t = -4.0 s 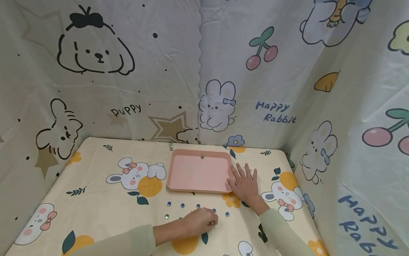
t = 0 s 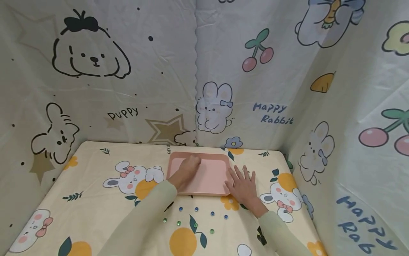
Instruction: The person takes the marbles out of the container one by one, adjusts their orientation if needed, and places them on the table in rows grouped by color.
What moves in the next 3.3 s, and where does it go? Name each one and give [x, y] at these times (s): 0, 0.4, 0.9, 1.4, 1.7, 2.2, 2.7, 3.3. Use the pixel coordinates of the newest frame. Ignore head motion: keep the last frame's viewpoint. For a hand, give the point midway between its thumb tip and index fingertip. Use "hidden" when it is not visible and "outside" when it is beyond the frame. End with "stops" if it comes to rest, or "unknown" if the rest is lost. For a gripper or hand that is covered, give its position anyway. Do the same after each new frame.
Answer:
green glass marble: hidden [205, 171] [221, 205] [228, 229] hidden hidden hidden hidden

